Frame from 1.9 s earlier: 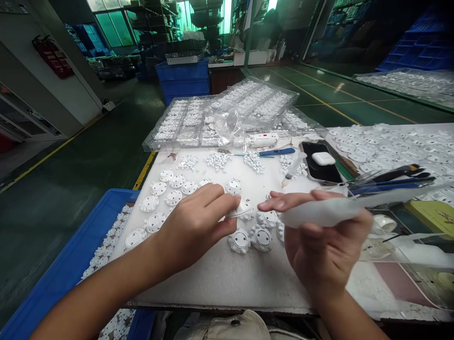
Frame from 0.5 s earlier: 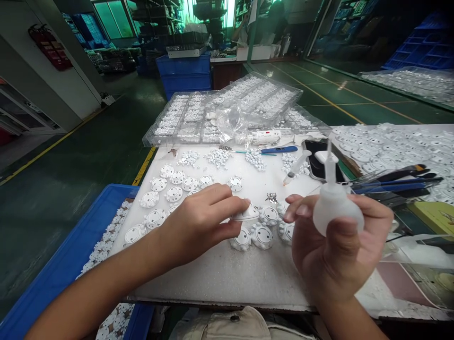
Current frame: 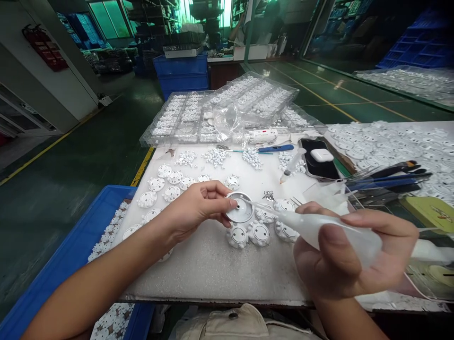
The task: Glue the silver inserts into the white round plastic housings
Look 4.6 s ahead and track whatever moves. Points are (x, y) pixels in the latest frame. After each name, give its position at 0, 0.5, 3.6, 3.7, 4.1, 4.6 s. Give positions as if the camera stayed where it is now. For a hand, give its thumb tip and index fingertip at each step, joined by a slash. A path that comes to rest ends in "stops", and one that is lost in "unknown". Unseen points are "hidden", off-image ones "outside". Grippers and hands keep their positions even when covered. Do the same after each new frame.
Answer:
translucent glue squeeze bottle: (330, 234) (309, 225) (275, 260) stops
thin black applicator stick: hidden hidden hidden hidden outside (392, 236)
white round plastic housing: (239, 207) (241, 212) (251, 236) (254, 238) (251, 236) (299, 258)
left hand: (243, 204)/(233, 201) (249, 208)/(234, 206) (258, 228)/(247, 224) (261, 232)/(250, 225) (258, 230)/(247, 226) (297, 263)/(292, 245)
right hand: (317, 219)/(338, 212) (301, 215)/(316, 208) unknown

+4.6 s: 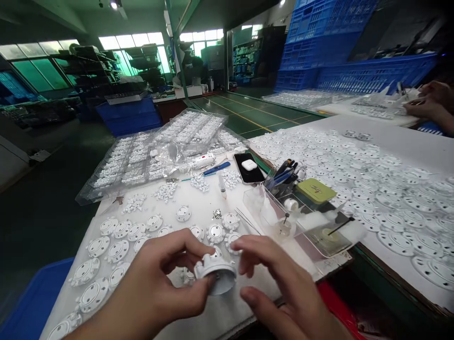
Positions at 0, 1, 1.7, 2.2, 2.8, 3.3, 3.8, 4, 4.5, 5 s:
translucent glue squeeze bottle: (225, 278) (225, 278) (225, 278) (225, 278) (241, 258) (226, 240) (222, 243) (223, 243) (237, 243) (225, 277)
white round plastic housing: (216, 275) (265, 256) (212, 267) (193, 265) (173, 244) (174, 240) (175, 245) (175, 245) (170, 239) (170, 239)
left hand: (216, 280)/(210, 264) (227, 176)/(225, 176) (209, 269)/(215, 264) (183, 271)/(192, 262) (174, 245)/(163, 236) (177, 235)/(169, 229) (180, 240)/(172, 234) (179, 240)/(171, 235) (174, 234)/(167, 229) (175, 233)/(169, 229)
right hand: (253, 284)/(243, 249) (272, 257)/(265, 243) (229, 268)/(216, 256) (224, 284)/(211, 257) (230, 271)/(233, 262) (217, 234)/(228, 218) (218, 240)/(226, 227) (219, 238)/(228, 225) (231, 245)/(242, 234) (223, 288)/(226, 265)

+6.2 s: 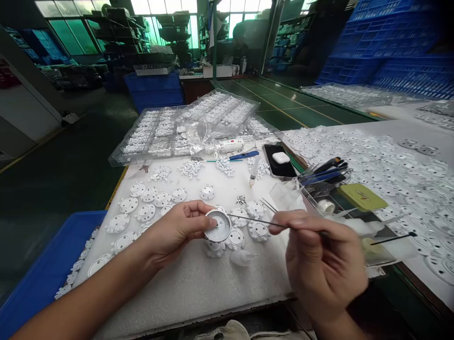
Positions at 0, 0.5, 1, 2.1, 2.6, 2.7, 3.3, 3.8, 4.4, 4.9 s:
thin black applicator stick: (273, 224) (268, 230) (390, 228) (325, 221) stops
white round plastic housing: (217, 226) (219, 231) (219, 231) (238, 242) (194, 209) (192, 222) (199, 229) stops
white round plastic housing: hidden hidden hidden (197, 205) (193, 206) (192, 207) (189, 207) (203, 206) (231, 203) (234, 201)
left hand: (224, 221)/(215, 215) (228, 226)/(215, 219) (228, 225)/(218, 221) (233, 254)/(245, 252) (202, 227)/(212, 198) (192, 237)/(207, 215) (191, 216)/(197, 197) (201, 221)/(219, 187) (171, 181)/(171, 178) (188, 168)/(188, 171)
right hand: (302, 230)/(302, 224) (292, 237)/(289, 231) (429, 224)/(393, 235) (258, 248)/(252, 236) (272, 234)/(294, 213) (302, 229)/(338, 216) (286, 222)/(295, 210) (245, 212)/(237, 191) (229, 206)/(234, 201) (232, 208)/(235, 202)

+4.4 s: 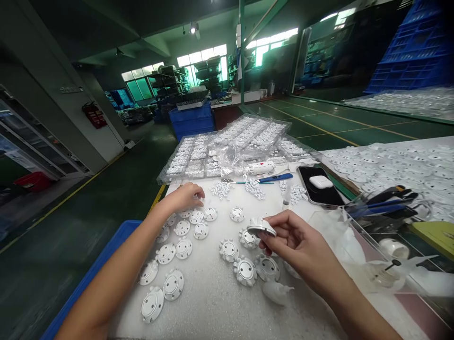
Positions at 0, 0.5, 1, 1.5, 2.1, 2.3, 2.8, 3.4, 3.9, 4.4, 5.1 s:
translucent glue squeeze bottle: (276, 293) (276, 293) (276, 293) (276, 293) (276, 293) (270, 315) (259, 324) (322, 238) (296, 248) (294, 274) (292, 308)
white round plastic housing: (261, 229) (264, 228) (265, 233) (261, 239) (238, 219) (232, 214) (231, 218) (231, 228) (235, 237) stops
left hand: (204, 202)/(203, 198) (220, 192)/(219, 194) (252, 227)/(261, 223) (254, 244)/(266, 232) (229, 225)/(237, 218) (231, 218)/(228, 210) (231, 217)/(223, 208) (234, 227)/(227, 219) (239, 236)/(231, 225) stops
right hand: (260, 232)/(264, 227) (263, 235)/(266, 228) (265, 238)/(260, 229) (267, 244)/(261, 238) (290, 290)/(284, 264) (280, 318)/(269, 289) (290, 318)/(258, 304) (308, 230)/(316, 217) (283, 239)/(296, 229) unknown

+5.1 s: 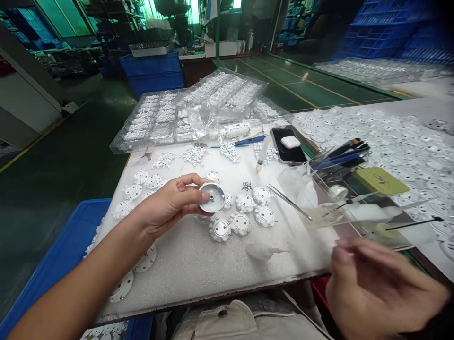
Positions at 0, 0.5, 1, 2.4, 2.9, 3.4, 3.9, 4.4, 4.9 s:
thin black applicator stick: (340, 206) (312, 207) (275, 208) (265, 203) (292, 205) (323, 208) (356, 210) stops
white round plastic housing: (211, 197) (213, 200) (216, 205) (221, 213) (219, 209) (236, 215) (248, 193) (243, 194) (249, 201)
left hand: (215, 196)/(206, 189) (218, 198)/(209, 191) (222, 204)/(212, 196) (225, 212)/(218, 201) (223, 208)/(215, 200) (232, 220)/(232, 207) (218, 172)/(219, 165) (206, 160)/(200, 161) (253, 199)/(246, 199)

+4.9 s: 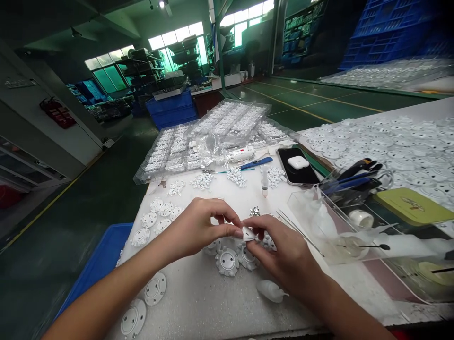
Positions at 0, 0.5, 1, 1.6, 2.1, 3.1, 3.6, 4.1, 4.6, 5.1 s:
translucent glue squeeze bottle: (271, 291) (271, 291) (272, 291) (274, 225) (253, 247) (265, 261) (271, 228) (275, 217) (254, 231) (256, 234)
white round plastic housing: (248, 233) (239, 233) (219, 220) (215, 224) (224, 234) (224, 244) (217, 231) (202, 214) (209, 223) (211, 224)
left hand: (249, 232)/(245, 231) (233, 240)/(235, 236) (217, 225)/(214, 225) (210, 224)/(210, 224) (226, 240)/(219, 232) (231, 254)/(230, 237) (211, 236)/(219, 229) (205, 210)/(200, 210) (213, 217)/(210, 217) (213, 219)/(211, 219)
right hand: (254, 235)/(246, 228) (253, 237)/(247, 225) (278, 304)/(271, 278) (256, 236)/(250, 222) (231, 234)/(232, 233) (236, 245)/(228, 238) (248, 229)/(258, 224) (267, 216)/(276, 198) (246, 224)/(256, 215) (247, 228)/(254, 218)

